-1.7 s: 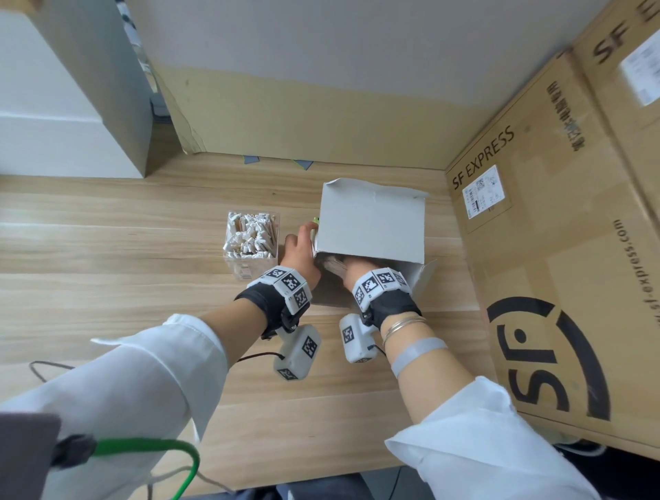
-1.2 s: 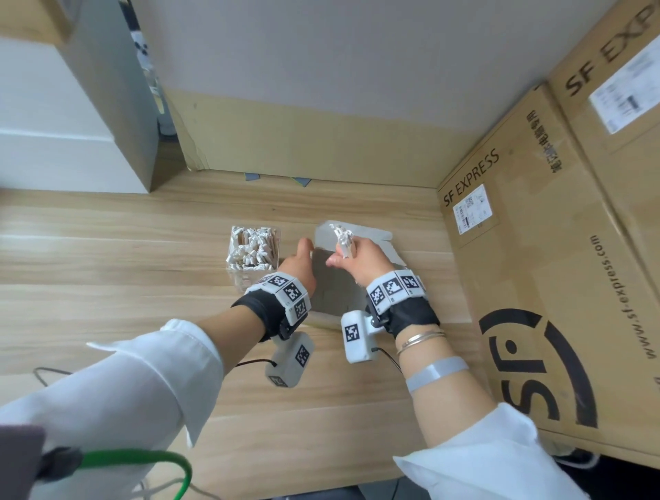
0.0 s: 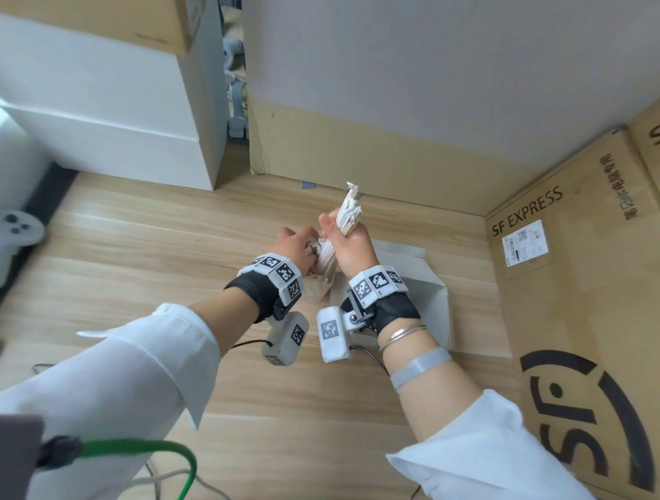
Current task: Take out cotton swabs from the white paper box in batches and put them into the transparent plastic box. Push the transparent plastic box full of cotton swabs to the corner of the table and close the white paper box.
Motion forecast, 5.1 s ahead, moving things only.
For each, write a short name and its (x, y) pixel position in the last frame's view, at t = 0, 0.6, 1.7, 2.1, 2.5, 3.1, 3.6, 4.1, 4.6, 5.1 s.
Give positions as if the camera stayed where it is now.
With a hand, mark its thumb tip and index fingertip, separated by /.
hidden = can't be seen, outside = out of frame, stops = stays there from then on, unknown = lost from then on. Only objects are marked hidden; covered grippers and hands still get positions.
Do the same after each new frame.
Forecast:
transparent plastic box of swabs: (318, 270) (318, 270) (318, 270) (318, 270) (318, 270) (318, 270) (320, 252) (319, 199) stops
bunch of wrapped cotton swabs: (339, 229) (334, 243) (328, 261) hidden hidden hidden hidden hidden hidden hidden
left hand: (311, 254)/(313, 230) (310, 247)/(308, 235) (316, 243)/(309, 236) (308, 239)/(306, 238) (304, 244)/(305, 237) (308, 237)/(310, 232) (310, 217)/(303, 208) (301, 168)/(295, 173) (301, 168)/(294, 170) (314, 169)/(305, 162)
right hand: (315, 211)/(324, 230) (316, 252)/(322, 255) (327, 250)/(325, 256) (318, 273)/(322, 269) (310, 256)/(332, 254) (314, 250)/(330, 241) (323, 219)/(333, 220) (336, 173)/(330, 193) (337, 175)/(336, 174) (358, 185)/(349, 181)

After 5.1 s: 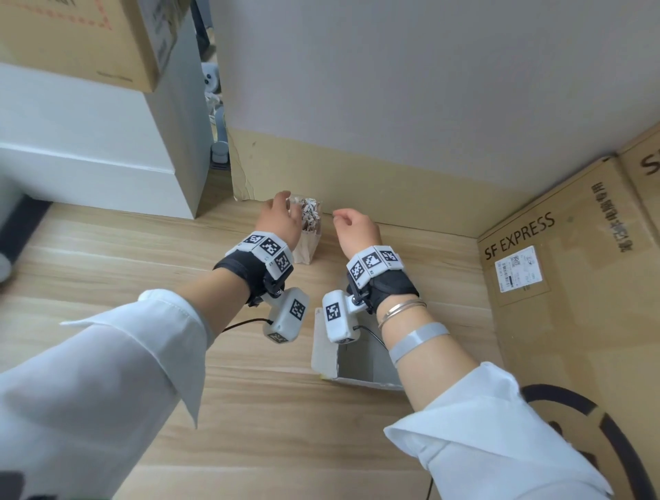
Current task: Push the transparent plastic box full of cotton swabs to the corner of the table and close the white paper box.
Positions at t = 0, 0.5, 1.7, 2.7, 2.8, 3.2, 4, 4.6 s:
white paper box: (366, 348) (366, 348) (353, 350) (351, 342) (351, 341) (365, 344) (373, 358) (373, 353)
left hand: (295, 202)/(286, 192) (331, 249)/(325, 229) (291, 305)/(293, 281) (299, 309)/(295, 287) (300, 310)/(298, 284) (314, 309)/(316, 284) (358, 352)/(364, 307) (357, 366)/(369, 310)
right hand: (341, 217)/(332, 212) (372, 265)/(360, 256) (400, 300)/(399, 295) (391, 301)/(398, 283) (393, 302)/(397, 287) (407, 312)/(408, 300) (391, 319)/(392, 308) (384, 316)/(394, 298)

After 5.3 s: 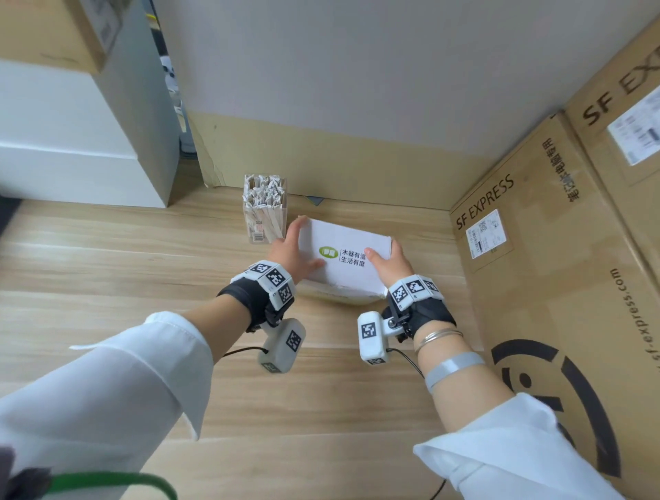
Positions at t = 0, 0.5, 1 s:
white paper box: (343, 262) (348, 219) (344, 221)
left hand: (325, 261)/(302, 218) (321, 220)/(321, 199) (318, 219)/(316, 200)
right hand: (366, 249)/(387, 241) (379, 218)/(392, 202) (376, 219)/(390, 201)

